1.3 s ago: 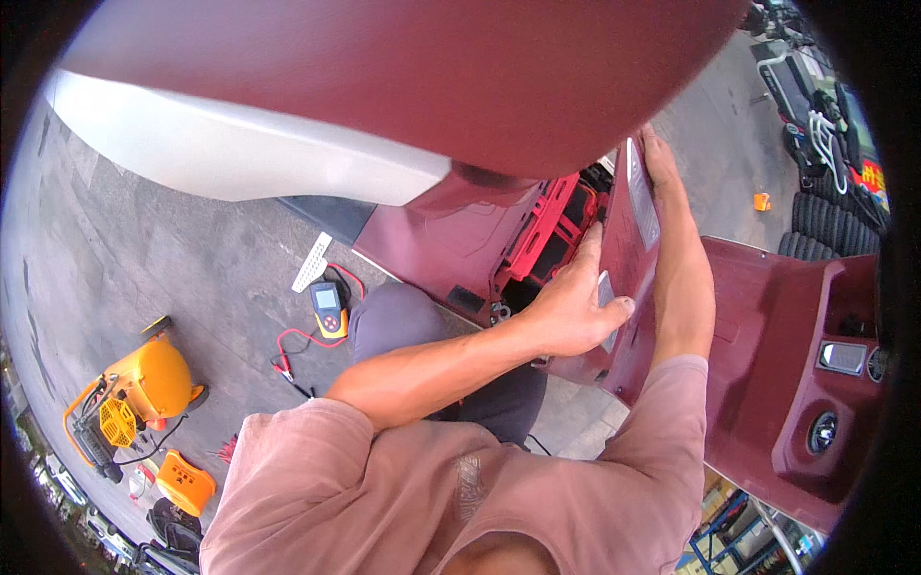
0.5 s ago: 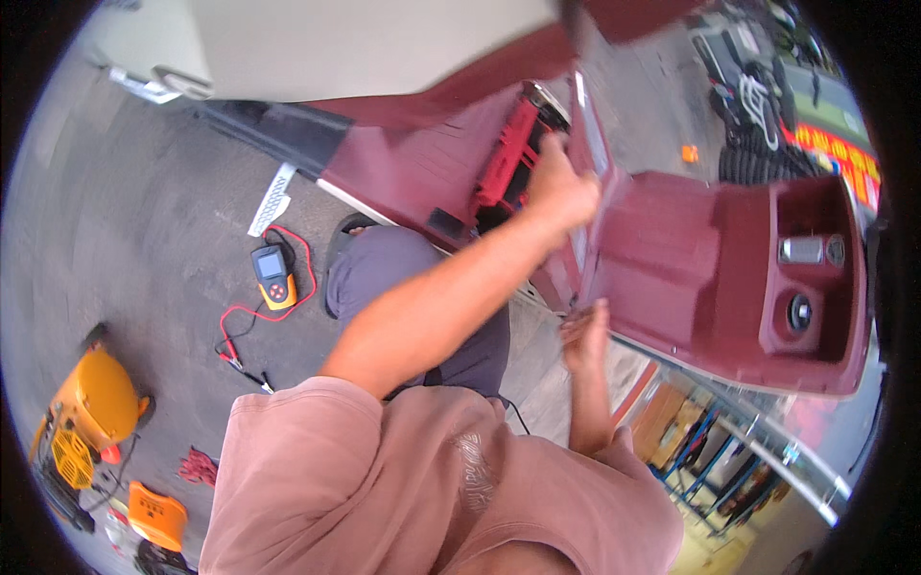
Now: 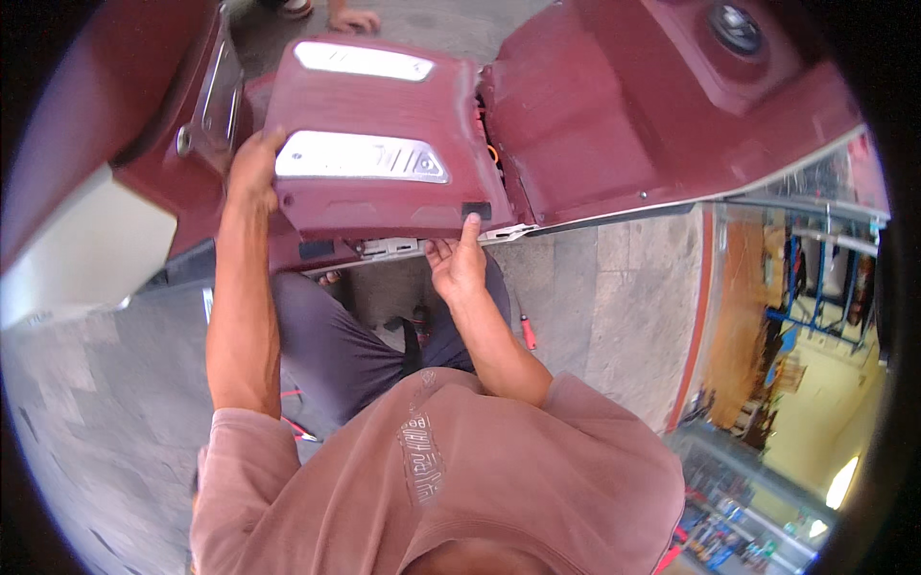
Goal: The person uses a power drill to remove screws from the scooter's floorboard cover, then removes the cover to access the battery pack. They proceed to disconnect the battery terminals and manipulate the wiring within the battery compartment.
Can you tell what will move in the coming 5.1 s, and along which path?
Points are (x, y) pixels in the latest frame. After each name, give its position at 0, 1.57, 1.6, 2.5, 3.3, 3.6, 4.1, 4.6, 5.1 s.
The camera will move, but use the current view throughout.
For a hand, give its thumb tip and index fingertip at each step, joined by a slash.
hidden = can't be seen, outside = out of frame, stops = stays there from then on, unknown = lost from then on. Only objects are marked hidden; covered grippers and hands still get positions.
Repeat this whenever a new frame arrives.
maroon floorboard cover with silver plates: (378, 137) (640, 329) (645, 329) (593, 334) (597, 324) stops
left hand: (289, 125)/(300, 126) (566, 399)/(568, 353) (572, 382)/(574, 336) (287, 247)/(258, 219) (283, 205)/(266, 188) (283, 206)/(259, 191) (247, 216)/(234, 198) (237, 215)/(224, 197) (245, 202)/(216, 195)
right hand: (477, 215)/(450, 219) (631, 399)/(625, 392) (629, 398)/(622, 392) (550, 369)/(560, 373) (505, 345)/(523, 331) (472, 329)/(480, 316) (472, 332)/(476, 322) stops

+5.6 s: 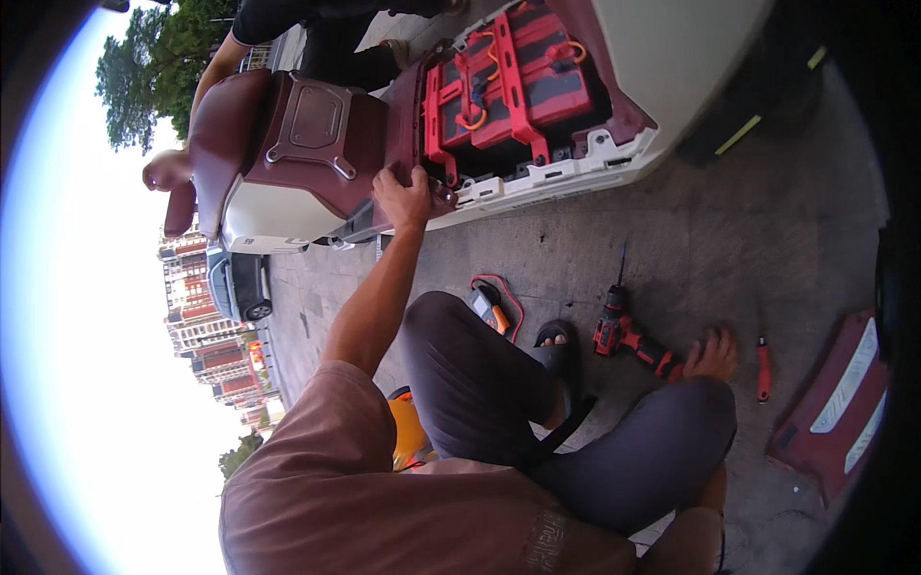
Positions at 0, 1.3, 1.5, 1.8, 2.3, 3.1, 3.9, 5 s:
left hand: (416, 168)/(393, 162) (398, 120)/(411, 118) (340, 155)/(383, 130) (332, 213)/(371, 166) (382, 196)/(357, 220) (402, 169)/(380, 160) (413, 168)/(389, 159) (403, 176)/(385, 166)
right hand: (698, 343)/(714, 326) (733, 358)/(739, 341) (725, 296)/(733, 270) (539, 209)/(531, 156) (466, 119)/(465, 96) (490, 107)/(499, 102) (501, 110)/(509, 98) (493, 113)/(505, 99)

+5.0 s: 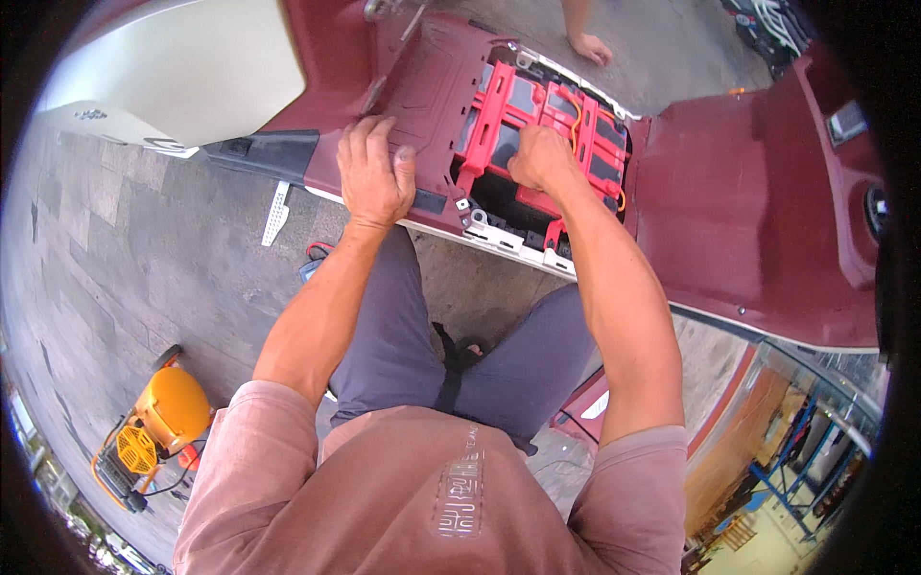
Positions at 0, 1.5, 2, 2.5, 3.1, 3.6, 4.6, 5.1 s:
red and black cordless drill: hidden hidden hidden (511, 346) (640, 375) (588, 264) (550, 199) (560, 192)
left hand: (409, 149)/(392, 118) (330, 188)/(297, 184) (358, 202)/(339, 175) (345, 197)/(329, 171) (374, 200)/(348, 175) (380, 198)/(352, 176) stops
right hand: (521, 158)/(531, 151) (517, 155)/(530, 145) (613, 308)/(606, 303) (502, 359)/(528, 341) (627, 414)/(631, 380) (569, 290)/(578, 274) (578, 240)/(564, 199) (567, 239)/(554, 201)

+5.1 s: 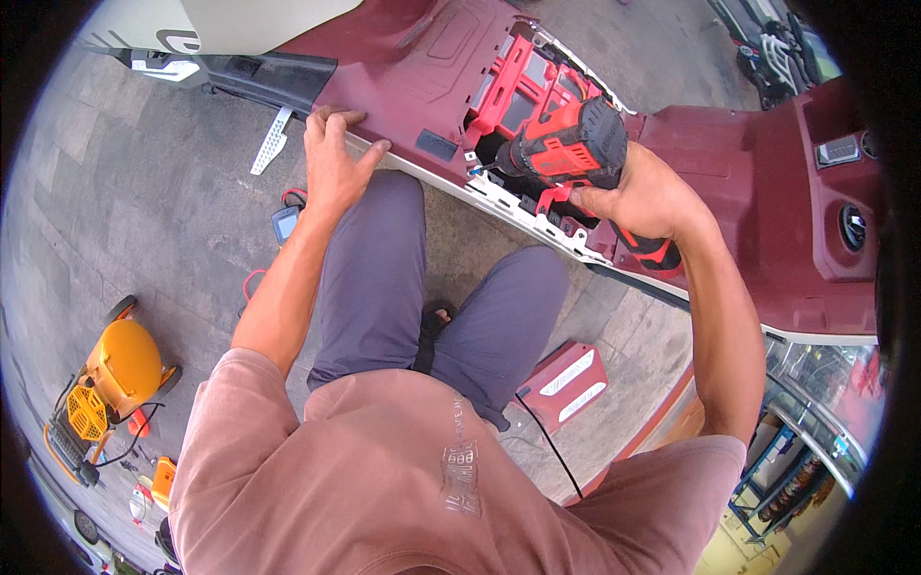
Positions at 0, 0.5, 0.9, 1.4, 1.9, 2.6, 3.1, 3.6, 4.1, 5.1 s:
red and black cordless drill: (578, 155) (575, 157) (583, 167) (643, 173) (642, 50) (526, 369) (551, 377) (630, 57) (614, 30) outside
left hand: (384, 146)/(359, 114) (375, 149)/(359, 115) (453, 178)/(469, 143) (470, 187)/(468, 183) (506, 231)/(502, 224) (400, 252)/(403, 253) (397, 251)/(393, 250) (434, 242)/(430, 236) (449, 249)/(442, 246) (475, 257)/(472, 250)
right hand: (580, 198)/(569, 164) (571, 204)/(565, 172) (574, 205)/(571, 174) (640, 215)/(631, 180) (624, 57)/(623, 58) (504, 387)/(513, 380) (536, 392)/(539, 380) (617, 68)/(620, 67) (604, 36)/(609, 48) (586, 6)/(591, 13)

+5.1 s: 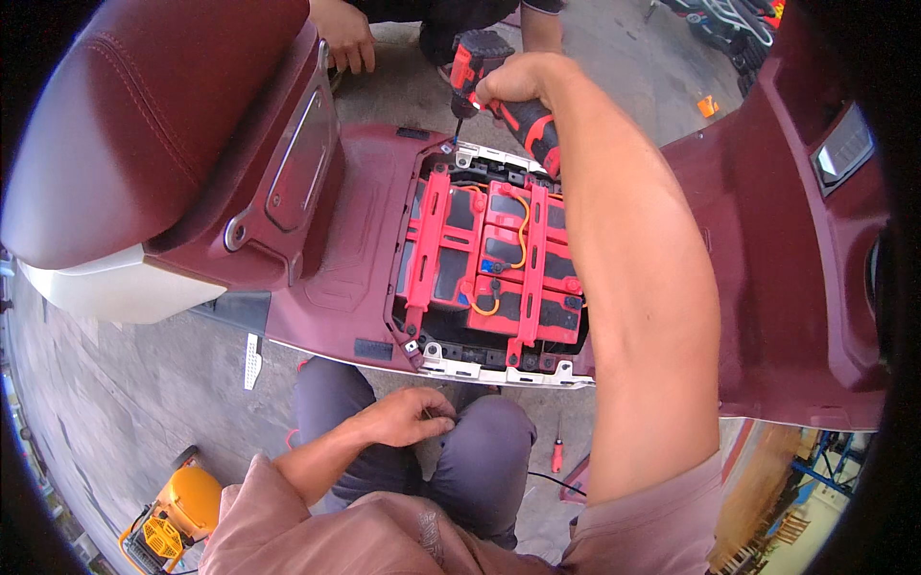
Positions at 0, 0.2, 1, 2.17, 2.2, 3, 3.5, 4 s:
red and black cordless drill: (492, 83) (489, 83) (488, 88) (626, 490) (619, 491) (549, 421) hidden hidden
left hand: (449, 425)/(451, 414) (461, 385)/(463, 371) (444, 141)/(444, 134) (415, 422)/(412, 420) (413, 419)/(410, 416) (433, 389)/(432, 385) (277, 320)/(279, 313) (273, 313)/(271, 317)
right hand: (483, 100)/(496, 101) (479, 103)/(489, 98) (487, 109)/(499, 108) (610, 508)/(629, 472) (608, 517)/(619, 481) (566, 427)/(560, 423) (419, 303)/(412, 309) (410, 314)/(411, 312)

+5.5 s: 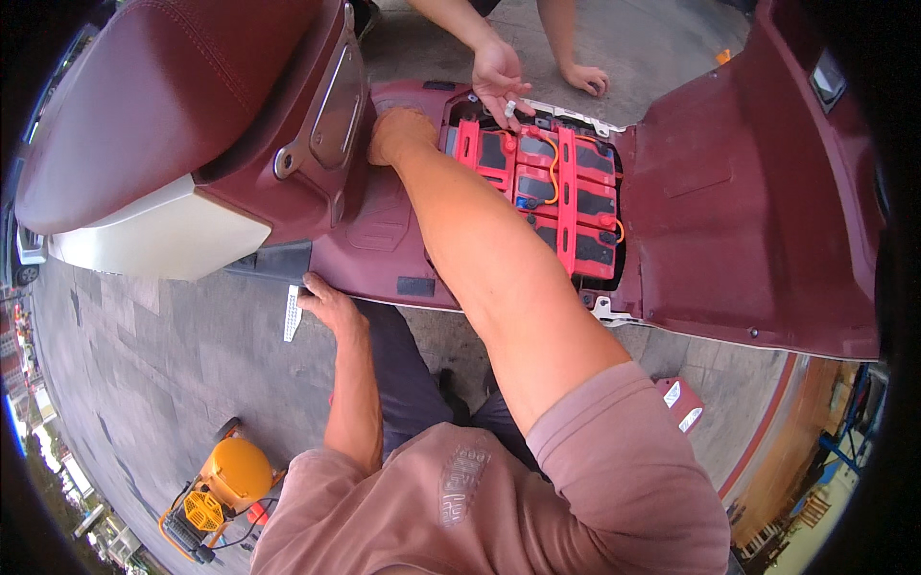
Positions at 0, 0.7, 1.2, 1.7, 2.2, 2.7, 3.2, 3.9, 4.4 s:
white wire connector: (509, 109) (509, 109) (509, 109) (509, 109) (509, 109) (509, 109) (526, 118) (543, 128) (523, 124)
left hand: (306, 274)/(310, 277) (307, 279)/(308, 283) (312, 281)/(311, 282) (304, 287)/(306, 287) (304, 300)/(304, 302) (303, 315)/(300, 314) (296, 306)/(299, 303) (291, 321)/(304, 326) (315, 344)/(291, 349)
right hand: (383, 146)/(394, 127) (393, 146)/(382, 137) (405, 162)/(383, 157) (393, 190)/(380, 180) (401, 208)/(393, 196) (385, 223)/(387, 207) (389, 211)/(386, 202) (549, 119)/(543, 111) (534, 116)/(527, 111)

